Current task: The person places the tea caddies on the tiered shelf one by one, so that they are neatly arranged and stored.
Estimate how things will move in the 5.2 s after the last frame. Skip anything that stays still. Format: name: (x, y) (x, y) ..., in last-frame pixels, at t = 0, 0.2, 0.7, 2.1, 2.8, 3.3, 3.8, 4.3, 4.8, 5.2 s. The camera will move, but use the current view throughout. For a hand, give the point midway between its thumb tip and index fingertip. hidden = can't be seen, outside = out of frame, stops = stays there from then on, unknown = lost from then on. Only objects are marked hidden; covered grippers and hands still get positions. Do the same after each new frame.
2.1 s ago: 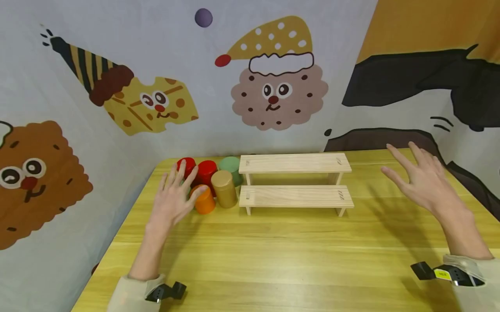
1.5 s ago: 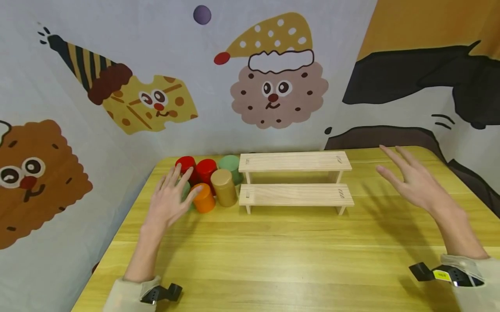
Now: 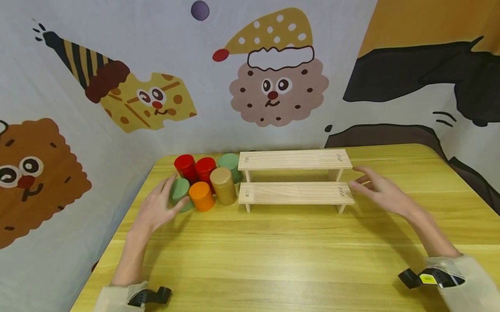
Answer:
wide green tea caddy: (181, 194) (181, 194) (181, 194) (179, 191) (176, 186) (174, 179) (181, 177) (192, 176) (204, 176) (216, 176)
left hand: (182, 186) (179, 186) (179, 186) (179, 187) (175, 181) (171, 175) (178, 173) (191, 172) (205, 171) (217, 173)
right hand: (356, 176) (351, 178) (347, 183) stops

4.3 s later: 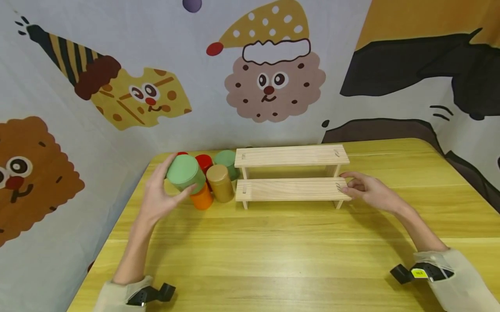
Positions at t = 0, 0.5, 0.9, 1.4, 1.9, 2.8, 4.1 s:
wide green tea caddy: (187, 175) (200, 174) (212, 175) (224, 176) (235, 175) (260, 176) (299, 175)
left hand: (186, 170) (201, 170) (213, 171) (226, 172) (238, 171) (265, 171) (304, 170)

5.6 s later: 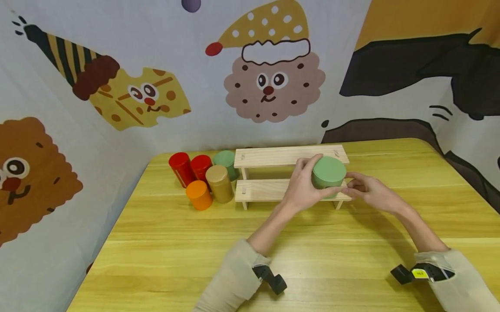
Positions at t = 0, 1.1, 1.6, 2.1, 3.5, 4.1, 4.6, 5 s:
left hand: (334, 172) (333, 174) (330, 171) (319, 163) (271, 167) (252, 166) (236, 166) (221, 169)

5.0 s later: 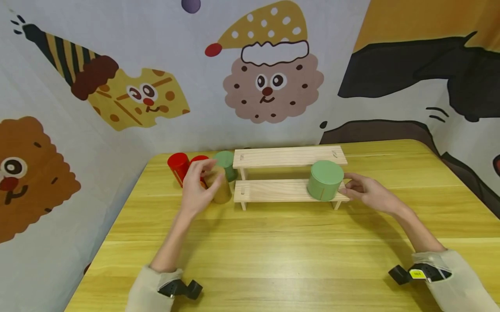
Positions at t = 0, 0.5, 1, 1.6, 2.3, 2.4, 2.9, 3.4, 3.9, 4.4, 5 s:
orange tea caddy: (198, 195) (198, 195) (198, 195) (198, 195) (197, 196) (198, 196) (197, 194) (194, 186) (189, 179) (190, 174) (199, 172)
left hand: (221, 169) (211, 170) (200, 180) (198, 187) (199, 191) (200, 191) (199, 188) (196, 180) (192, 173) (192, 168) (201, 165)

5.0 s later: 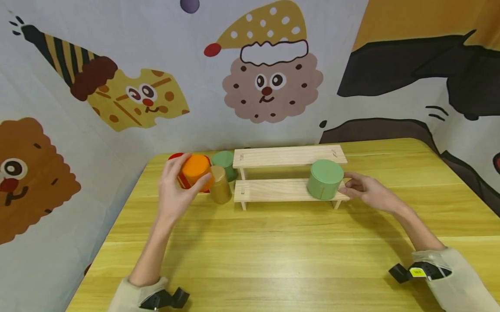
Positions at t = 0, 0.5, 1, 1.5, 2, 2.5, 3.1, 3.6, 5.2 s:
orange tea caddy: (198, 172) (212, 172) (230, 169) (248, 172) (264, 174) (277, 176) (290, 176) (296, 177) (294, 179)
left hand: (201, 166) (216, 164) (236, 162) (253, 165) (271, 167) (283, 170) (297, 170) (303, 171) (298, 164)

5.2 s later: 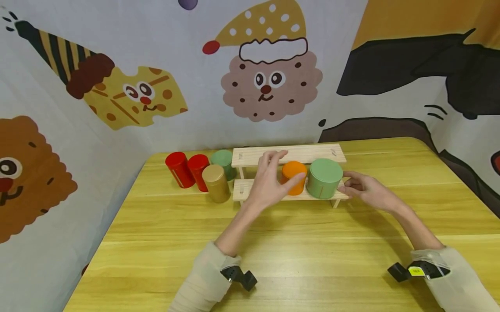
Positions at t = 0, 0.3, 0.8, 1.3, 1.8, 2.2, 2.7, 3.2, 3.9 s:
left hand: (298, 163) (291, 163) (277, 164) (257, 166) (240, 168) (227, 171) (220, 172) (220, 175) (220, 179)

